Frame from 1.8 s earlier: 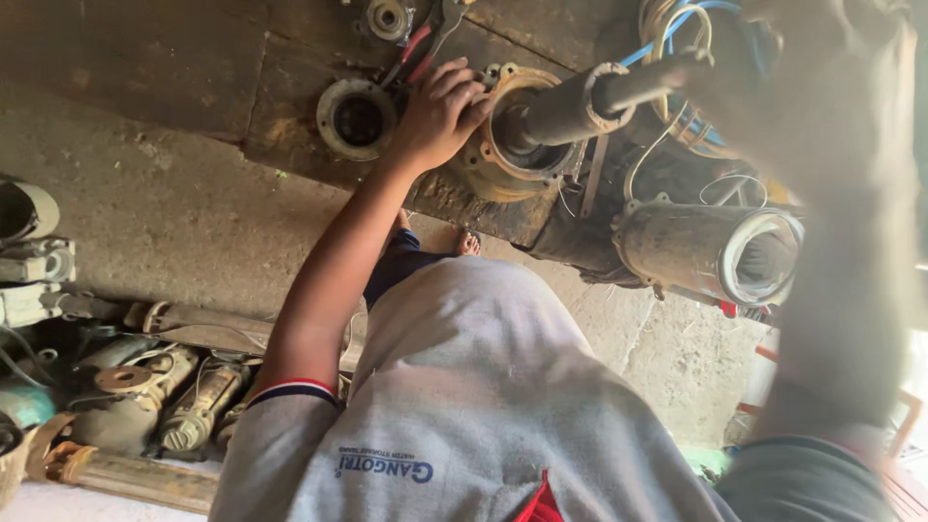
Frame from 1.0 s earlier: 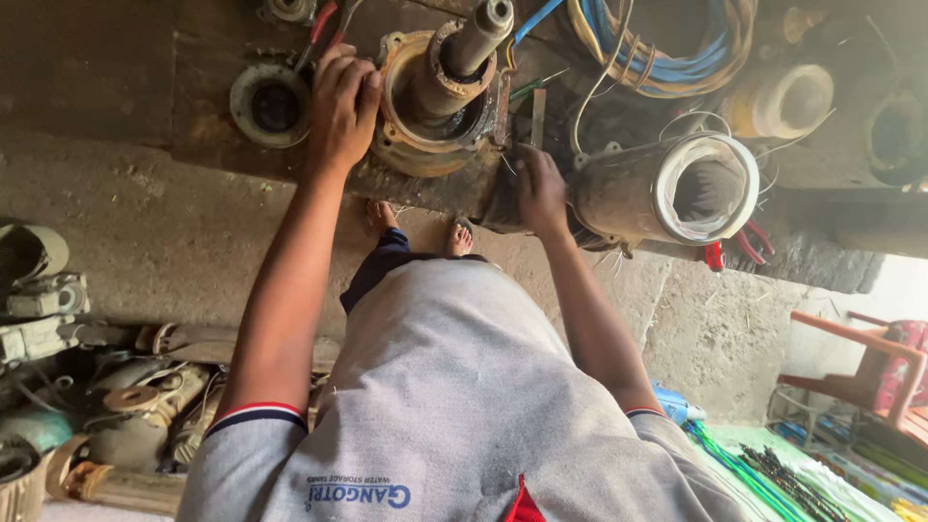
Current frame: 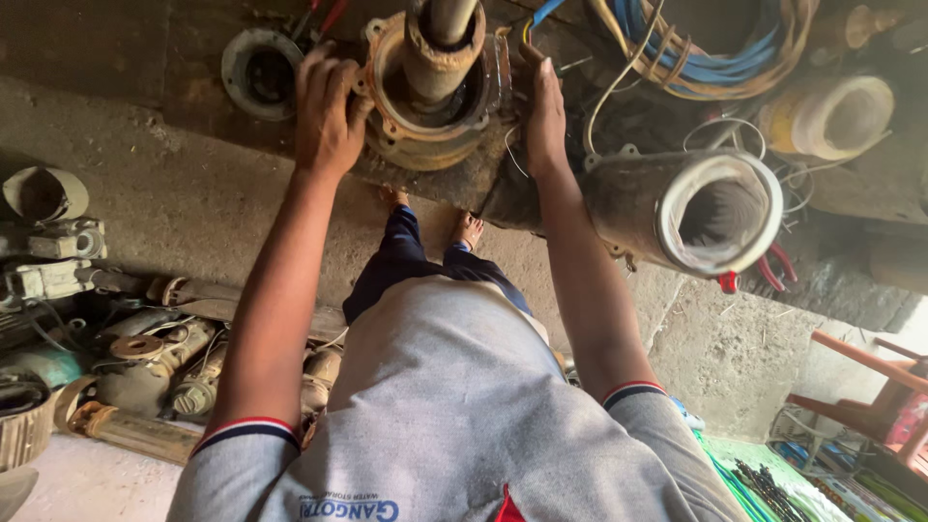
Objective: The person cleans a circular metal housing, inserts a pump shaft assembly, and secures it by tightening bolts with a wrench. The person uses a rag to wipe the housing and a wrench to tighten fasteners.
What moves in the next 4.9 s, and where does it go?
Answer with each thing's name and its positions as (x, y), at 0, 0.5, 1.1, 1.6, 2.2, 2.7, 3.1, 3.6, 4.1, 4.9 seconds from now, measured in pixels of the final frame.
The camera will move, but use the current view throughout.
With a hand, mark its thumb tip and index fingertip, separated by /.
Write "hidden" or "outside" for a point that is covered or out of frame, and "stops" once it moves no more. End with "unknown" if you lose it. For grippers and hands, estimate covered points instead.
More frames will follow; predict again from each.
rusty pump housing with rotor shaft: (435, 80) (433, 62) (434, 68) (437, 74) (438, 77) (421, 86) (476, 122) stops
small dark bolt: hidden hidden hidden hidden hidden hidden hidden hidden (349, 55) (436, 212)
left hand: (376, 94)/(353, 60) (381, 90)/(357, 60) (376, 102)/(362, 73) (371, 83)/(365, 67) (377, 100)/(360, 67) (366, 99)/(350, 69) (262, 79)/(242, 51) (287, 97)/(224, 13) (356, 50)/(355, 38) (436, 224)/(431, 184)
right hand: (550, 63)/(527, 45) (509, 47)/(507, 27) (512, 47)/(511, 23) (516, 52)/(509, 41) (519, 54)/(513, 40) (505, 68)/(500, 48) (509, 108)/(510, 89) (573, 210)/(581, 191) (564, 225)/(571, 209) (446, 236)/(453, 218)

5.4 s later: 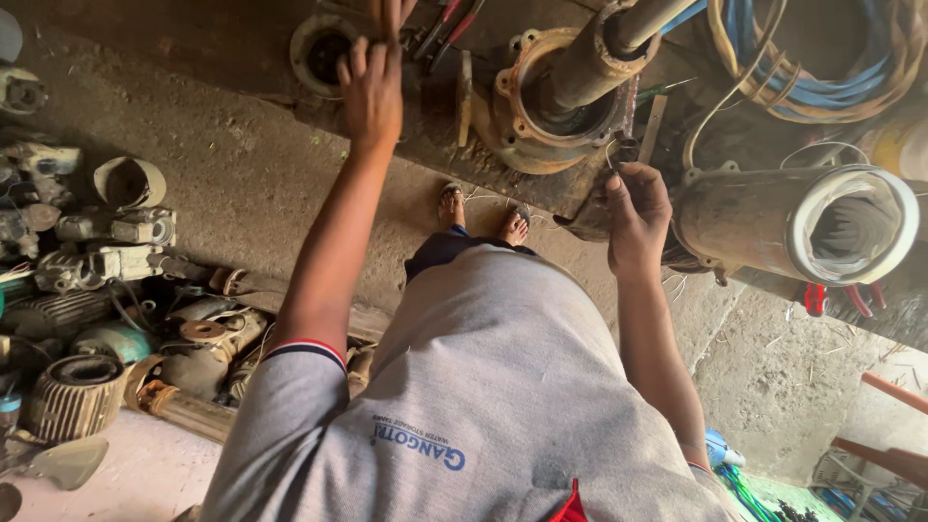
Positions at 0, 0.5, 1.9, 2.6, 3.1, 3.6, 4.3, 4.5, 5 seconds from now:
small dark bolt: (613, 165) (625, 140) (608, 147) (606, 150) (604, 147) hidden hidden hidden hidden
small dark bolt: hidden hidden hidden hidden (442, 107) (511, 140) (512, 149) (511, 142) (506, 135)
left hand: (390, 67)/(396, 49) (408, 101)/(407, 79) (433, 165)/(432, 158) (407, 71)/(418, 58) (449, 104)/(450, 95) (515, 138)/(504, 138) (534, 145)/(511, 135) (535, 140)/(510, 132) (517, 137)/(508, 128)
right hand: (613, 178)/(620, 166) (623, 153)/(628, 149) (594, 149)/(613, 141) (593, 151)/(611, 142) (592, 157)/(610, 143) (600, 195)/(606, 187) (599, 203)/(603, 193) stops

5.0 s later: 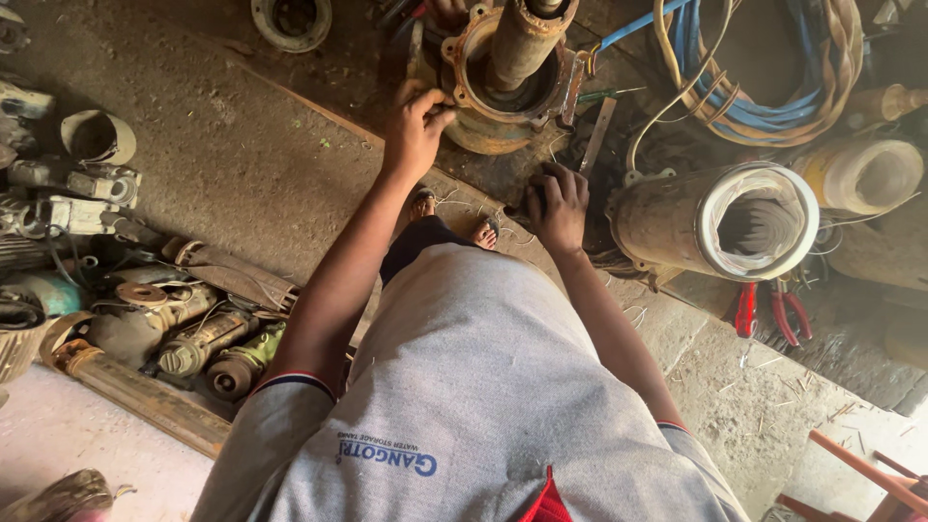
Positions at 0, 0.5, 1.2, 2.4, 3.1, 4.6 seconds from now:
short rusty bolt: hidden hidden hidden (348, 9) outside (476, 122)
left hand: (454, 112)/(447, 102) (460, 115)/(450, 102) (464, 109)/(450, 103) (340, 23)/(347, 6) (353, 16)/outside (485, 144)/(466, 118)
right hand: (532, 190)/(535, 180) (533, 191)/(536, 180) (532, 187)/(536, 176) (544, 161)/(545, 162) (545, 161)/(550, 164) (491, 155)/(491, 125)

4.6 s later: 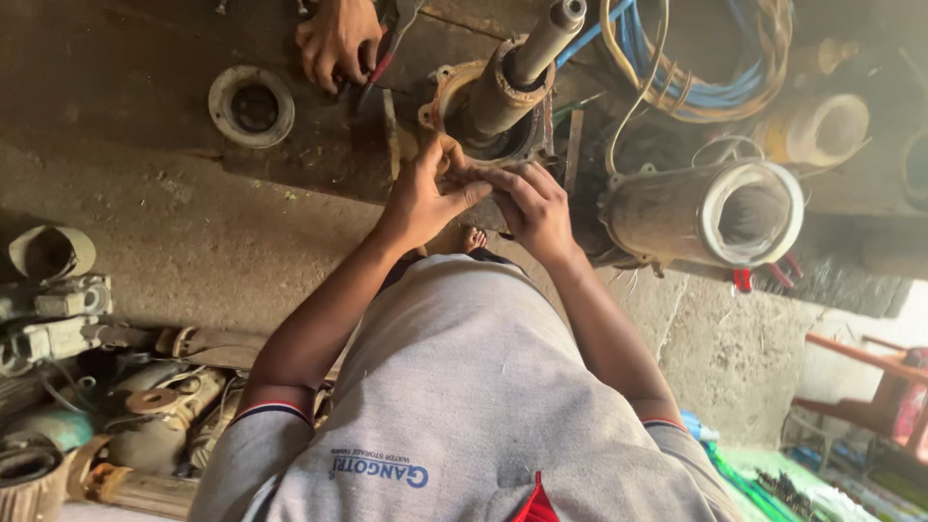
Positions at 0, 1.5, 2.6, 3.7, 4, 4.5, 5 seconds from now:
left hand: (487, 187)/(462, 168) (423, 129)/(393, 114) (413, 96)/(399, 75) (423, 212)/(418, 202) (428, 211)/(425, 202) (430, 208)/(428, 200) (433, 206)/(432, 199)
right hand: (492, 194)/(489, 169) (559, 93)/(551, 89) (557, 147)/(556, 133) (553, 149)/(559, 138) (550, 143)/(561, 128) (550, 149)/(555, 130) (544, 148)/(554, 138)

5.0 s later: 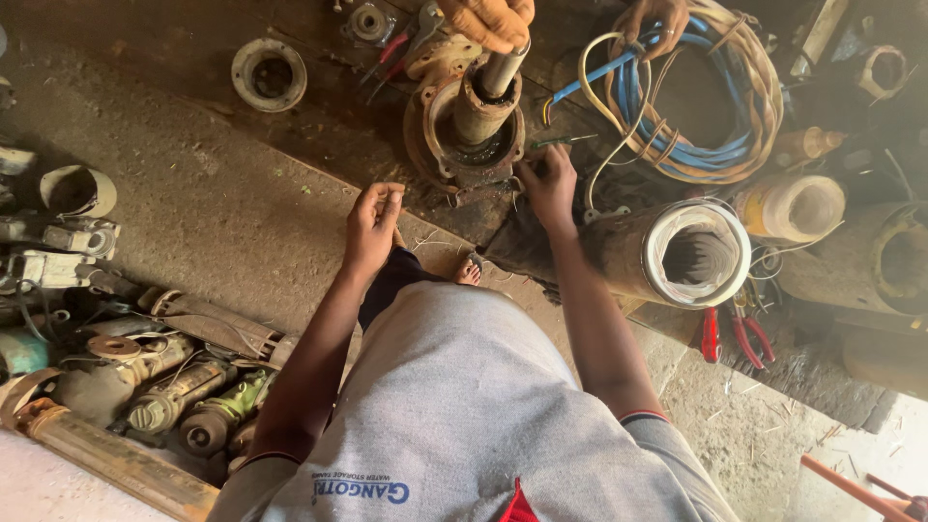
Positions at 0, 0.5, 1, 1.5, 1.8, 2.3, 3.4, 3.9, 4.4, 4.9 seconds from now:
left hand: (400, 194)/(402, 188) (438, 191)/(427, 174) (441, 185)/(433, 169) (446, 184)/(428, 169) (446, 182)/(430, 166) (449, 182)/(439, 171) (451, 182)/(441, 173) (449, 184)/(440, 175) (451, 184)/(440, 174) (407, 91)/(402, 81)
right hand: (520, 162)/(531, 154) (518, 161)/(523, 147) (517, 160)/(527, 157) (518, 161)/(521, 148) (516, 160)/(521, 147) (519, 158)/(525, 153) (520, 159)/(525, 156) (520, 156)/(521, 158) (519, 154)/(521, 153) (528, 187)/(526, 173)

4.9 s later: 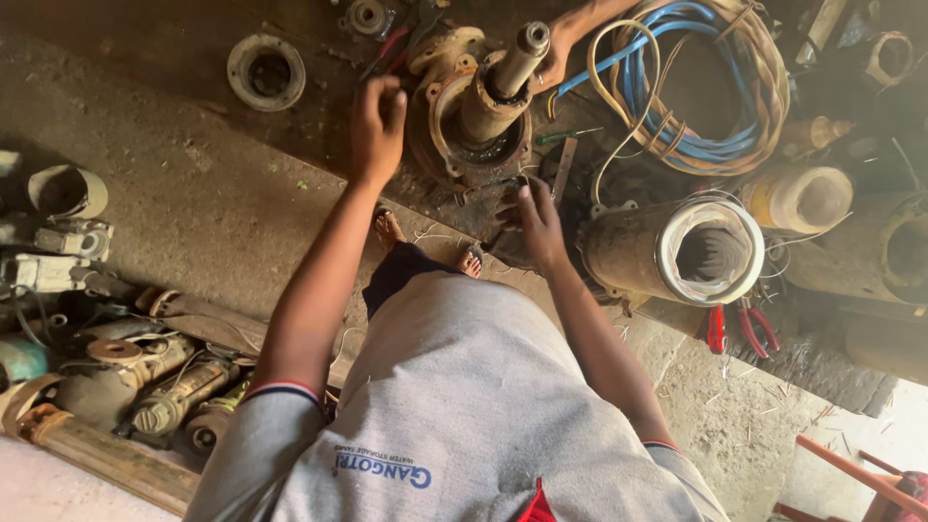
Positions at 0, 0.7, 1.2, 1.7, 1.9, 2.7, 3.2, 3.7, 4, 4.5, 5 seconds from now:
rusty pump housing with rotor shaft: (477, 113) (492, 117) (494, 113) (502, 119) (501, 110) (501, 123) stops
left hand: (401, 96)/(395, 86) (413, 105)/(402, 99) (437, 158)/(414, 142) (482, 174)/(460, 170) (476, 172)/(458, 161) (478, 179)/(452, 163) (475, 179)/(451, 160) (438, 128)/(430, 118) (438, 103)/(436, 95) (440, 104)/(439, 95) (476, 53)/(457, 33)
right hand: (524, 190)/(522, 175) (564, 123)/(560, 117) (574, 97)/(578, 87) (548, 165)/(554, 156) (546, 162)/(551, 154) (541, 158)/(547, 162) (543, 161)/(544, 159) (548, 179)/(551, 178) stops

